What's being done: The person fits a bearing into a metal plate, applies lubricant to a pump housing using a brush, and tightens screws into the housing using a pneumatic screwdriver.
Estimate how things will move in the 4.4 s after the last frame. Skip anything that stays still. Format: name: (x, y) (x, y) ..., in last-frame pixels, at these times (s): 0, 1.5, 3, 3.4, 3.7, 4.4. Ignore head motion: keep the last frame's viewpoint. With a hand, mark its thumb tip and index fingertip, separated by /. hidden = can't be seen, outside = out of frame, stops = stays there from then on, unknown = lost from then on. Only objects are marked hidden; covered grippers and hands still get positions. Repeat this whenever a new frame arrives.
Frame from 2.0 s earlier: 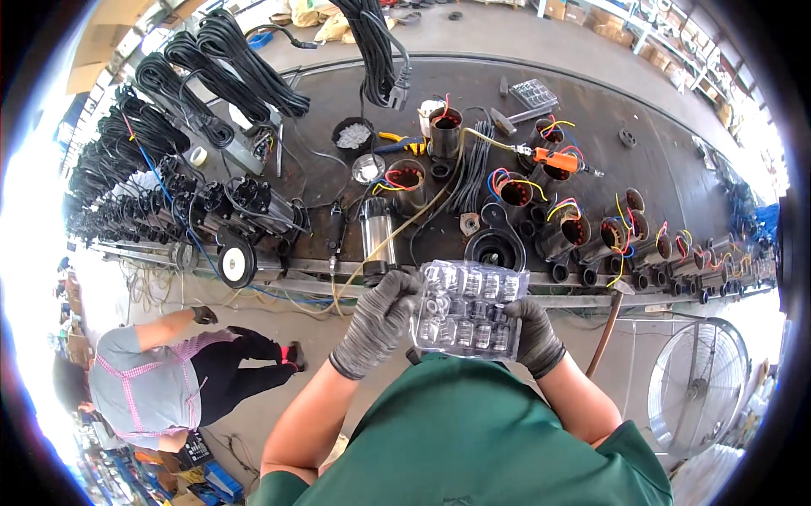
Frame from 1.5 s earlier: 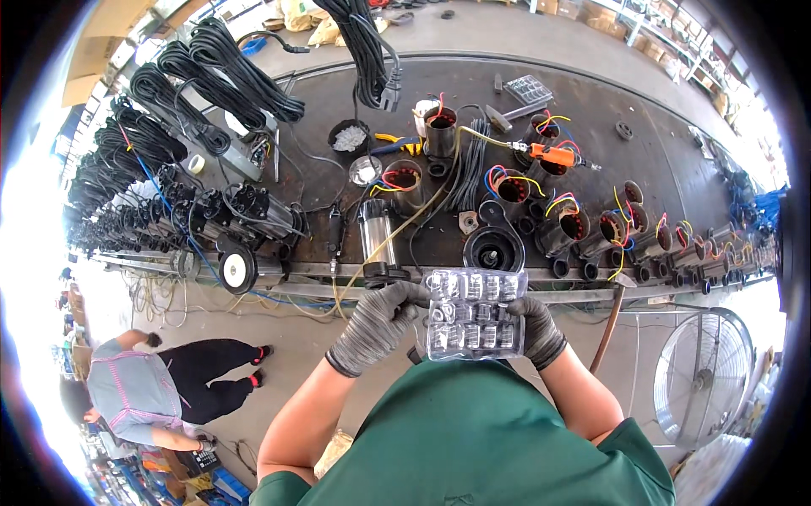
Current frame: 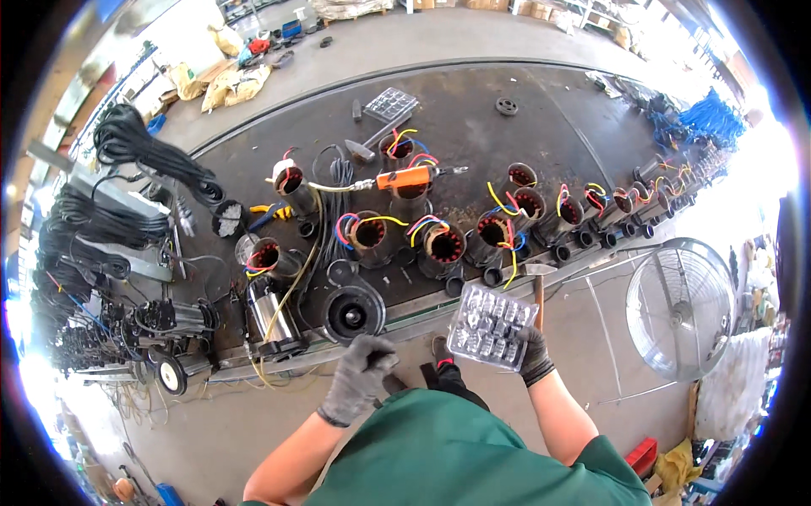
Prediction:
clear plastic parts tray: (492, 326) (585, 208) (577, 208) stops
small white ring bearing: hidden (331, 353) (346, 281) (341, 309) (367, 328) (407, 300)
round metal flange plate: hidden hidden (344, 269) (349, 288) (370, 296) (405, 297)
left hand: (390, 361)/(390, 351) (337, 363)/(324, 348) (346, 283)/(341, 278) (349, 320)/(335, 299) (375, 339)/(360, 310) (404, 322)/(382, 280)
right hand: (524, 335)/(502, 308) (593, 229)/(578, 227) (428, 265)/(426, 260) (371, 263)/(348, 268) (393, 284)/(370, 277) (417, 302)/(399, 279)

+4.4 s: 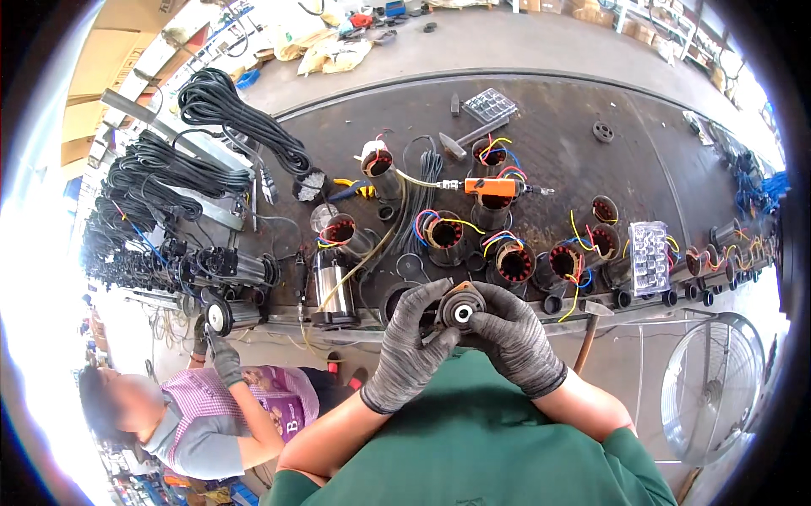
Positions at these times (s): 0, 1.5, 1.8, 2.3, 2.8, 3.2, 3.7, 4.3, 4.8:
small white ring bearing: (464, 312) hidden (475, 324) (471, 329) (470, 322) (466, 320) (460, 317) (459, 314) (457, 309)
round metal flange plate: (463, 309) (471, 326) (475, 320) (470, 323) (470, 320) (464, 316) (460, 316) (457, 312) (456, 307)
left hand: (455, 332)/(445, 287) (461, 334)/(460, 311) (470, 326)/(465, 305) (471, 332)/(465, 304) (460, 333)/(456, 302) (458, 335)/(455, 304) (450, 330)/(448, 301) (450, 329)/(445, 297) (446, 319)/(445, 288)
right hand: (472, 317)/(461, 289) (476, 336)/(478, 320) (487, 322)/(478, 307) (474, 336)/(471, 312) (492, 339)/(500, 311) (479, 348)/(476, 333) (494, 324)/(500, 298) (478, 324)/(487, 283) (530, 303)/(535, 288)

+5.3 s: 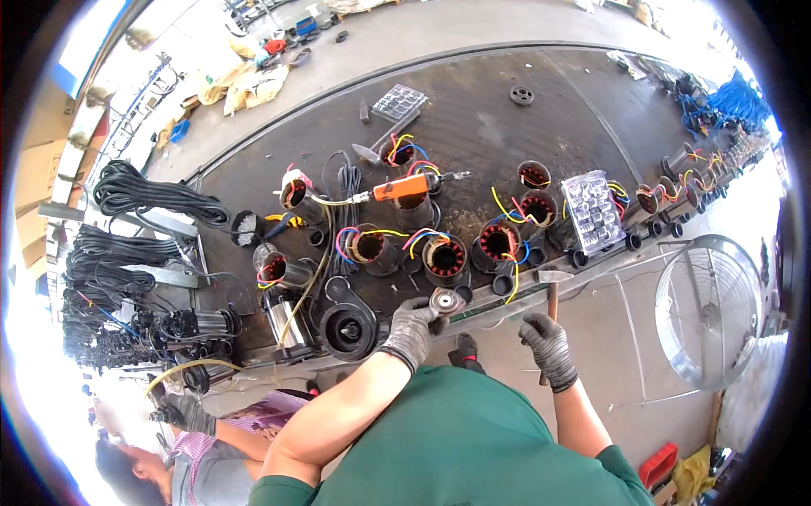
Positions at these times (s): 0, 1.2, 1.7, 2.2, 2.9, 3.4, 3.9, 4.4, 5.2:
clear plastic parts tray: (593, 213) (594, 218) (518, 290) (395, 351) (370, 342) (380, 334) (390, 329) (486, 207) (458, 150)
small white ring bearing: (445, 301) hidden hidden hidden hidden hidden hidden (424, 310) (424, 310)
round metal flange plate: (445, 301) (429, 304) hidden hidden hidden hidden hidden (424, 310) (424, 310)
left hand: (436, 304)/(431, 297) (443, 315)/(443, 314) (454, 312)/(445, 296) (376, 349)/(369, 347) (350, 335)/(338, 324) (360, 333)/(352, 314) (356, 329)/(347, 315) (306, 344)/(303, 336) (323, 435)/(318, 430)
right hand: (524, 327)/(524, 321) (594, 246)/(586, 233) (554, 307)/(527, 269) (461, 339)/(428, 313) (434, 334)/(406, 312) (435, 330)/(407, 310) (434, 329)/(406, 311) (527, 225)/(509, 203) (477, 154)/(475, 152)

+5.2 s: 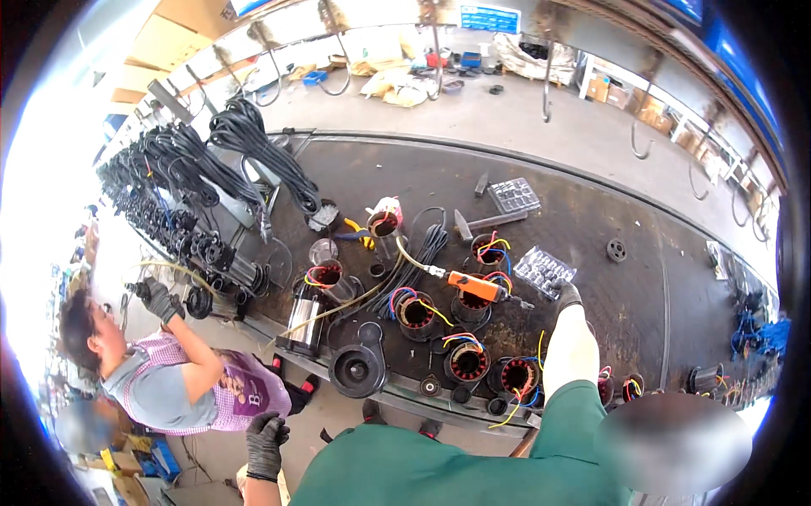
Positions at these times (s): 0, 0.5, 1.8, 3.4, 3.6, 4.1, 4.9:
left hand: (278, 420)/(275, 413) (300, 400)/(301, 394) (347, 392)/(358, 373) (346, 390)/(357, 375) (348, 389)/(358, 373) (366, 368)/(371, 361) (355, 366)/(364, 364)
right hand: (555, 283)/(555, 279) (563, 260)/(566, 257) (382, 373)/(382, 358) (372, 365)/(384, 357) (377, 363)/(384, 351) (426, 387)/(422, 377) (473, 440)/(475, 429)

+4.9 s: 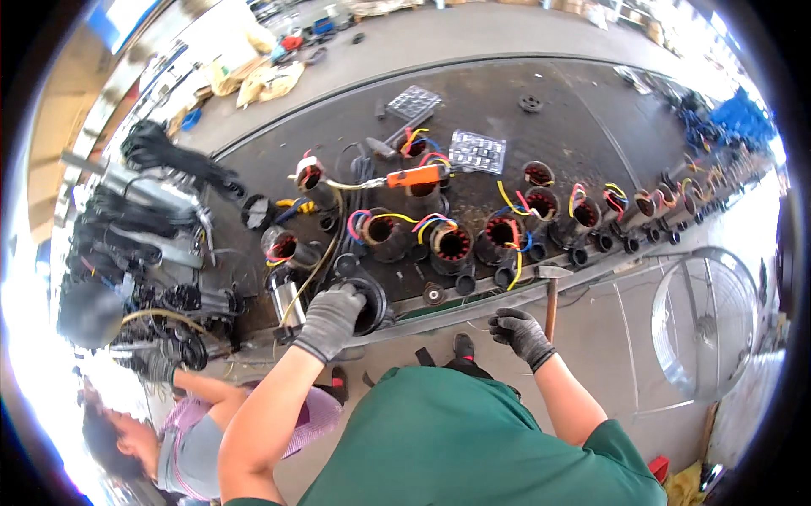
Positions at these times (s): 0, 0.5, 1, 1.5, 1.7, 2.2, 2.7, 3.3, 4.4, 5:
left hand: (352, 311)/(359, 305) (346, 312)/(350, 305) (348, 313)/(345, 303) (352, 310)/(357, 304) (354, 311)/(357, 304) (357, 303)/(358, 301) (354, 318)/(345, 303) (392, 442)/(388, 441) (389, 453)/(390, 453) (391, 449)/(392, 449)
right hand: (503, 321)/(498, 312) (527, 283)/(529, 270) (535, 273)/(539, 265) (552, 284)/(551, 277) (544, 274)/(541, 268) (402, 303)/(394, 276) (392, 305)/(392, 280) (312, 184)/(309, 167) (318, 152)/(318, 147) (316, 168)/(316, 154)

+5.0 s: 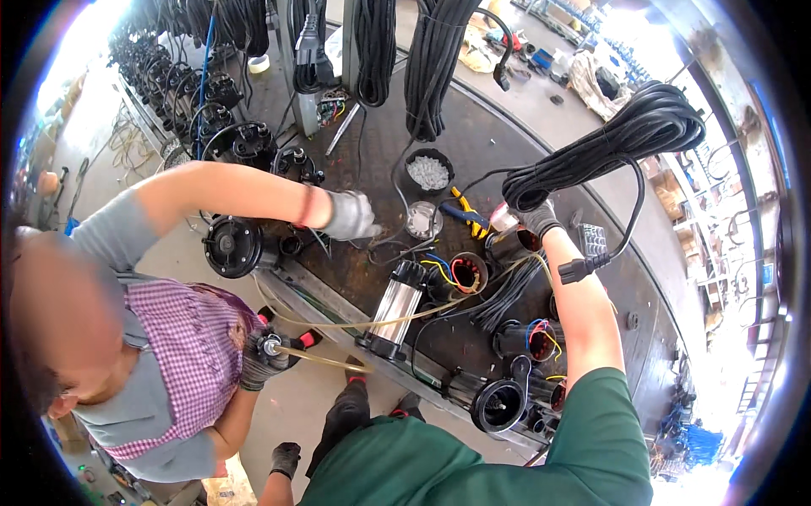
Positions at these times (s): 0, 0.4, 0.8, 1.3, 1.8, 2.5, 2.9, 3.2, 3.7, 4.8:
small wooden-handled brush: hidden hidden hidden hidden hidden (550, 203) (597, 245) (583, 385) (512, 441) (547, 392)
left hand: (299, 446)/(299, 447) (298, 445)/(299, 444) (299, 445)/(299, 445) (305, 445)/(304, 445) (305, 443)/(305, 443) (301, 437)/(299, 439) (298, 432)/(297, 435) (323, 428)/(320, 424) (314, 449)/(311, 445) (315, 446)/(313, 443)
right hand: (511, 200)/(519, 187) (525, 204)/(530, 197) (526, 204)/(531, 195) (519, 212)/(520, 208) (529, 202)/(529, 189) (559, 204)/(557, 202) (610, 266)/(606, 269) (608, 405)/(603, 395) (516, 452)/(522, 451) (561, 395)/(557, 388)

